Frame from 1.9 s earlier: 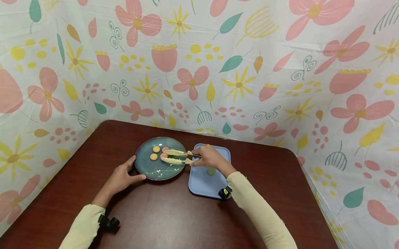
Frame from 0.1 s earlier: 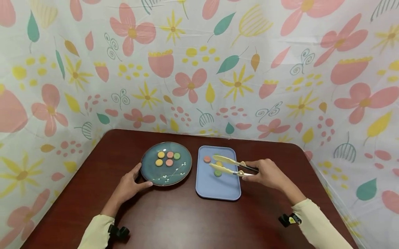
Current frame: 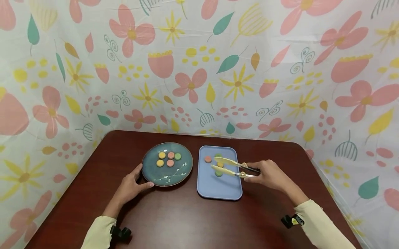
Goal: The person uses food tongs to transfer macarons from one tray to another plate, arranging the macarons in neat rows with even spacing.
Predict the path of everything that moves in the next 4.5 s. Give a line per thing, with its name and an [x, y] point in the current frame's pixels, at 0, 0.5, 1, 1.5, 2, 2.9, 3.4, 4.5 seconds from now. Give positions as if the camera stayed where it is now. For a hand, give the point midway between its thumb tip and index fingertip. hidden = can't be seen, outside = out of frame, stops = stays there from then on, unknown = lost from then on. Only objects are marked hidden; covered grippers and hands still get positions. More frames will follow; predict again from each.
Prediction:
yellow-tipped food tongs: [238, 169] [244, 177] [242, 178] [242, 179] [243, 177] [210, 159] [201, 162] [205, 158]
green macaron: [219, 173] [219, 173] [219, 173] [219, 173] [219, 169] [187, 155] [180, 160] [177, 163]
right hand: [250, 173] [256, 180] [253, 182] [253, 182] [254, 179] [221, 161] [213, 164] [217, 160]

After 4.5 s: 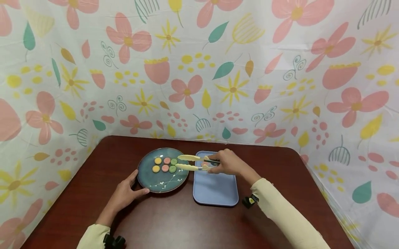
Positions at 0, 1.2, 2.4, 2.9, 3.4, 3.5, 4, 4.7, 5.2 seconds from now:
yellow-tipped food tongs: [201, 163] [240, 169] [239, 176] [233, 168] [205, 163] [200, 163] [181, 169] [176, 173] [176, 174]
yellow macaron: [216, 169] [216, 169] [216, 169] [210, 160] [180, 159] [174, 161] [157, 169] [154, 175] [154, 176]
right hand: [213, 166] [250, 172] [250, 178] [244, 170] [217, 164] [211, 166] [193, 171] [188, 176] [187, 176]

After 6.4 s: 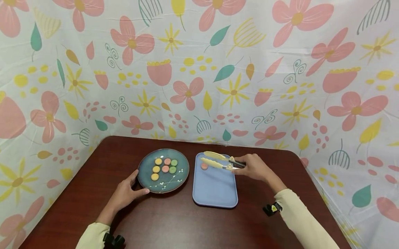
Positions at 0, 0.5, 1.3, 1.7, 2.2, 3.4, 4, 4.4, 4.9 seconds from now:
yellow-tipped food tongs: [228, 163] [227, 168] [226, 170] [226, 170] [226, 171] [218, 160] [199, 166] [190, 171] [187, 175]
pink macaron: [204, 166] [204, 166] [205, 165] [205, 165] [205, 166] [194, 155] [175, 163] [166, 170] [164, 174]
right hand: [238, 165] [238, 171] [237, 174] [237, 173] [237, 173] [230, 163] [211, 168] [202, 173] [199, 177]

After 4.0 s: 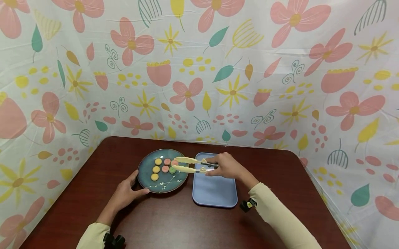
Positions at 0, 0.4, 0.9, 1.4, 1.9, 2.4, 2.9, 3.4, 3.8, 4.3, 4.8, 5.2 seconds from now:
yellow-tipped food tongs: [199, 166] [190, 171] [187, 174] [187, 176] [190, 174] [212, 162] [230, 161] [236, 164] stops
pink macaron: [175, 163] [165, 170] [164, 174] stops
right hand: [211, 168] [201, 173] [198, 177] [198, 177] [201, 176] [224, 165] [241, 164] [247, 167] [248, 170] [246, 171] [246, 171] [248, 169]

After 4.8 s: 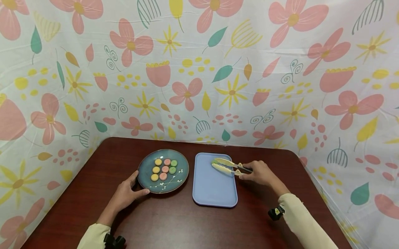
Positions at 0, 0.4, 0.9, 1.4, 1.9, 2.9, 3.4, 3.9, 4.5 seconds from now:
yellow-tipped food tongs: [236, 168] [237, 166] [233, 162] [220, 164] [203, 170] [195, 175] [194, 175] [206, 168] [238, 162]
green macaron: [214, 163] [215, 159] [209, 154] [195, 159] [178, 167] [172, 174] [170, 176] stops
right hand: [246, 171] [248, 168] [243, 165] [231, 167] [215, 173] [206, 177] [206, 177] [217, 170] [248, 166]

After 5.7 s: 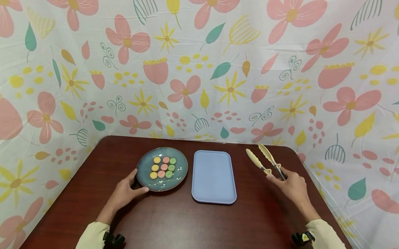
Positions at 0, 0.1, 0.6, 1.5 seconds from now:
yellow-tipped food tongs: [271, 167] [272, 167] [272, 172] [268, 176]
right hand: [279, 171] [278, 175] [278, 180] [277, 180]

